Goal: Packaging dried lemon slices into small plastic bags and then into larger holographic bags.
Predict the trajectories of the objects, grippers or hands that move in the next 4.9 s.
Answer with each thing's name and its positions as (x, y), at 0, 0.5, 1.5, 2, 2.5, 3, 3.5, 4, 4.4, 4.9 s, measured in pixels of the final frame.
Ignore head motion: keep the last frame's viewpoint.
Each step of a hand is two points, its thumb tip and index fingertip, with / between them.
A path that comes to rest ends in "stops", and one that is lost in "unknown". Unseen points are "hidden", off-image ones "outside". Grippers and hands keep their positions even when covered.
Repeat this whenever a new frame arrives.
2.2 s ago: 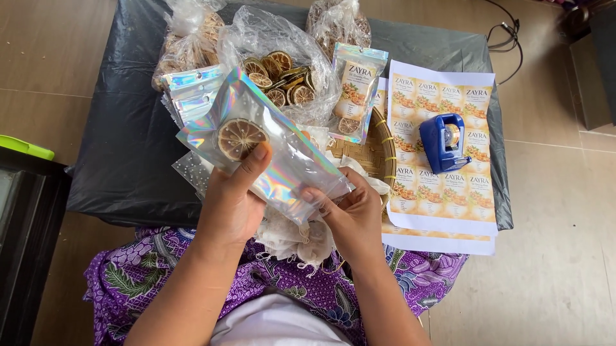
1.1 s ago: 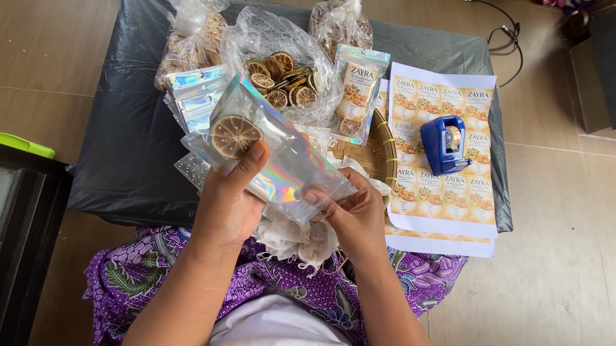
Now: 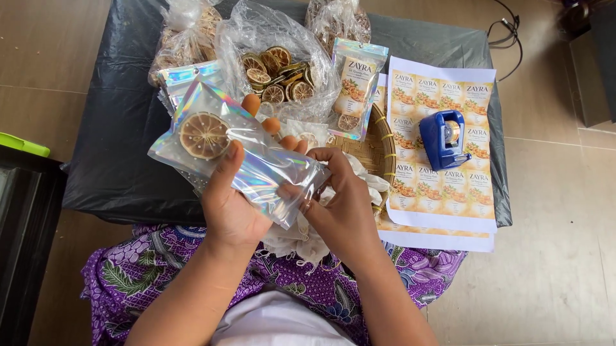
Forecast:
holographic zip pouch: (239, 154) (178, 144) (199, 144) (208, 146) (222, 145) (230, 144) (258, 144) (284, 143) (297, 143) (310, 150)
small clear bag with lemon slice: (204, 135) (133, 127) (159, 127) (167, 127) (180, 130) (190, 131) (216, 142) (245, 148) (258, 150) (269, 157)
small clear bag with lemon slice: hidden (305, 146) (322, 170) (305, 189) (302, 183) (310, 178) (331, 169) (335, 154) (335, 153) (326, 165)
left hand: (235, 147)/(251, 103) (144, 125)/(177, 98) (144, 138)/(200, 97) (150, 140)/(209, 95) (179, 141)/(226, 95) (193, 142)/(238, 95) (232, 152)/(265, 97) (255, 163)/(256, 145) (271, 165)/(268, 150) (282, 167)/(279, 150)
right hand: (284, 188)/(304, 166) (329, 162)/(333, 136) (328, 184)/(333, 159) (309, 200)/(314, 182) (309, 194)/(311, 183) (318, 189)/(319, 172) (327, 178)/(332, 163) (344, 167)/(361, 147) (339, 175)/(365, 150) (311, 183)/(339, 156)

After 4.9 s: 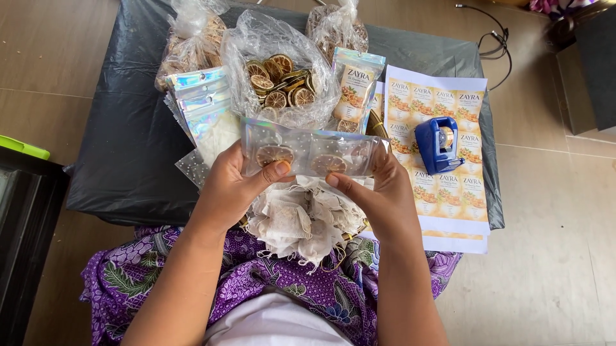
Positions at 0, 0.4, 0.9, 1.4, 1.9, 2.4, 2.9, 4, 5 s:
holographic zip pouch: (313, 151) (313, 152) (318, 156) (320, 155) (317, 157) (321, 157) (319, 155) (326, 159) (322, 165)
small clear bag with lemon slice: (328, 164) (322, 165) (321, 167) (312, 168) (314, 170) (321, 169) (311, 168) (311, 171) (304, 173)
left hand: (286, 166)/(283, 150) (290, 166)/(286, 153) (293, 162)/(296, 161) (290, 162)/(297, 165) (271, 162)/(283, 153) (284, 162)/(292, 156) (306, 181)/(301, 155) (281, 164)/(294, 156) (307, 186)/(307, 173)
right hand: (314, 182)/(341, 157) (326, 176)/(341, 155) (320, 181)/(337, 157) (333, 174)/(336, 167) (334, 197)/(340, 177) (324, 186)/(345, 172) (327, 175)/(344, 160) (330, 184)/(350, 175) (321, 187)/(343, 174)

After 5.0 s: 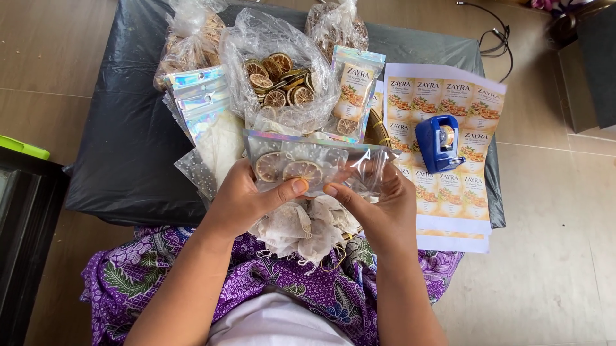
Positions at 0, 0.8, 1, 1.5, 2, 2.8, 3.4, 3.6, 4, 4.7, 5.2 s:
holographic zip pouch: (321, 165) (321, 164) (316, 162) (310, 158) (305, 155) (209, 110) (215, 113) (217, 113) (245, 124) (250, 125) (260, 118)
small clear bag with lemon slice: (273, 166) (271, 165) (264, 164) (258, 158) (250, 149) (150, 97) (159, 99) (160, 99) (195, 105) (199, 112) (213, 97)
small clear bag with lemon slice: (302, 173) (297, 171) (291, 170) (286, 166) (278, 159) (183, 111) (190, 115) (192, 116) (223, 124) (229, 128) (244, 120)
small clear bag with lemon slice: hidden hidden hidden hidden hidden hidden hidden (296, 137) (351, 157) (338, 165) (333, 160)
left hand: (305, 186)/(305, 173) (309, 181)/(289, 155) (306, 179)/(288, 156) (297, 179)/(284, 155) (289, 172)/(273, 145) (192, 115)/(194, 94) (202, 117)/(202, 98) (205, 121)/(204, 102) (234, 134)/(232, 115) (240, 135)/(236, 114) (257, 132)/(253, 113)
right hand: (319, 187)/(342, 174) (319, 176)/(339, 172) (321, 179)/(331, 172) (319, 185)/(323, 177) (319, 183)/(324, 169) (314, 151)/(318, 127) (286, 153)/(295, 137) (299, 142)/(310, 140) (374, 147)/(377, 140) (358, 158)/(366, 153) (339, 152)/(354, 151)

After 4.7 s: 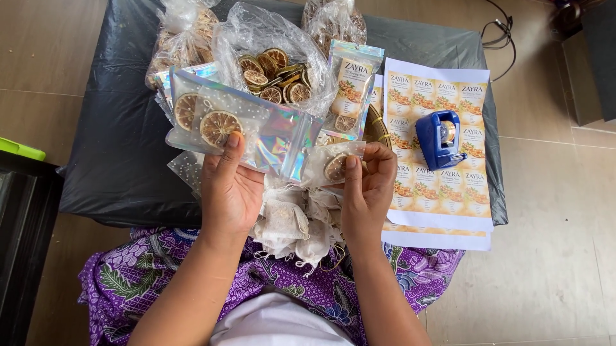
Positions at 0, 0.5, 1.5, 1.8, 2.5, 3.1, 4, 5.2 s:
holographic zip pouch: (244, 125) (254, 117) (261, 128) (265, 128) (266, 130) (264, 132) (286, 134) (285, 141)
small clear bag with lemon slice: (190, 111) (205, 96) (207, 110) (218, 113) (215, 115) (211, 118) (237, 135) (230, 134)
small clear bag with lemon slice: (221, 128) (238, 119) (237, 131) (246, 135) (244, 136) (241, 139) (274, 145) (261, 149)
small clear bag with lemon slice: (336, 165) (330, 160) (325, 169) (328, 164) (325, 168) (327, 168) (366, 152) (334, 157)
left hand: (233, 135)/(230, 113) (252, 132)/(248, 111) (253, 144)/(249, 120) (262, 147)/(255, 120) (265, 149)/(252, 123) (259, 156)/(245, 129) (257, 155)/(248, 127) (247, 152)/(242, 124)
right hand: (356, 158)/(365, 152) (336, 152)/(351, 151) (334, 165)/(339, 153) (337, 160)/(360, 137) (331, 163)/(348, 155) (343, 167)/(359, 156) (382, 156)/(409, 133) (367, 188)/(361, 169)

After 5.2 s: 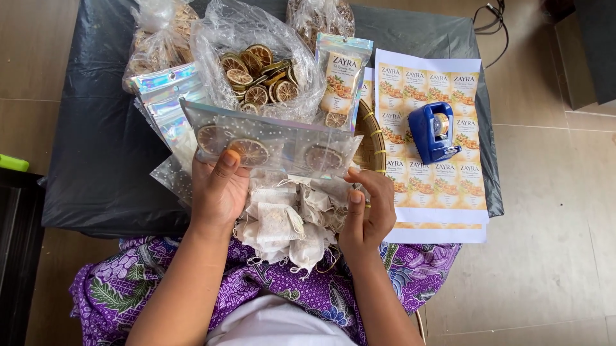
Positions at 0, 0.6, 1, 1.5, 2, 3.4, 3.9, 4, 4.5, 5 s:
holographic zip pouch: (272, 142) (278, 130) (289, 135) (281, 135) (277, 140) (281, 149) (282, 147) (289, 146) (299, 147) (303, 148)
small clear bag with lemon slice: (214, 138) (221, 127) (238, 139) (235, 141) (223, 143) (229, 149) (234, 147) (240, 146) (250, 147) (252, 147)
small clear bag with lemon slice: (247, 152) (256, 139) (273, 146) (268, 146) (261, 152) (262, 157) (266, 155) (272, 155) (282, 155) (284, 155)
small clear bag with lemon slice: (324, 157) (331, 145) (335, 146) (319, 146) (317, 157) (311, 168) (309, 164) (316, 162) (326, 162) (320, 161)
left hand: (233, 156)/(226, 126) (243, 147)/(235, 121) (259, 155)/(246, 134) (260, 157)/(246, 137) (290, 175)/(271, 137) (274, 169)/(264, 147) (276, 171)/(264, 142) (261, 165)/(260, 131) (269, 161)/(256, 148) (272, 159)/(261, 147)
right hand: (358, 191)/(351, 171) (341, 163)/(372, 133) (331, 155)/(365, 138) (314, 168)/(340, 143) (317, 168)/(342, 160) (300, 170)/(317, 151) (304, 167)/(313, 153) (309, 168)/(318, 155) (318, 171)/(345, 155) (324, 165)/(328, 155)

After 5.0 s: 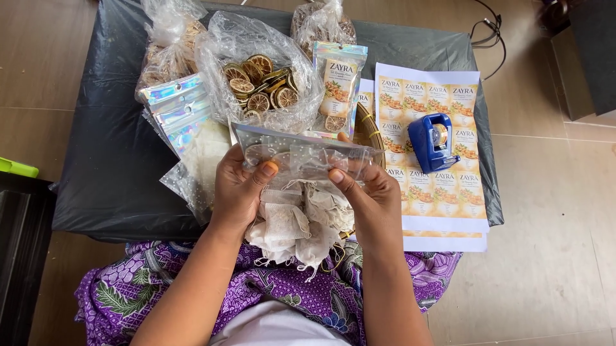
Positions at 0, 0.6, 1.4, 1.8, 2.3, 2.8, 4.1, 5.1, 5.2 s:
small clear bag with lemon slice: (258, 155) (257, 152) (264, 156) (264, 156) (263, 153) (259, 152) (262, 158) (270, 157) (276, 154)
small clear bag with lemon slice: (288, 162) (286, 158) (292, 159) (293, 161) (295, 161) (291, 161) (292, 162) (297, 160) (305, 157)
left hand: (276, 166)/(266, 155) (272, 166)/(263, 152) (259, 157)/(265, 165) (264, 152)/(268, 162) (261, 153)/(265, 159) (258, 154)/(263, 158) (261, 158)/(259, 157) (254, 146)/(253, 127) (242, 146)/(253, 121)
right hand: (327, 172)/(330, 163) (328, 174)/(344, 171) (327, 176)/(348, 161) (312, 184)/(337, 166) (314, 177)/(339, 170) (323, 175)/(342, 166) (339, 164)/(348, 156) (349, 155)/(357, 153) (357, 154)/(364, 154)

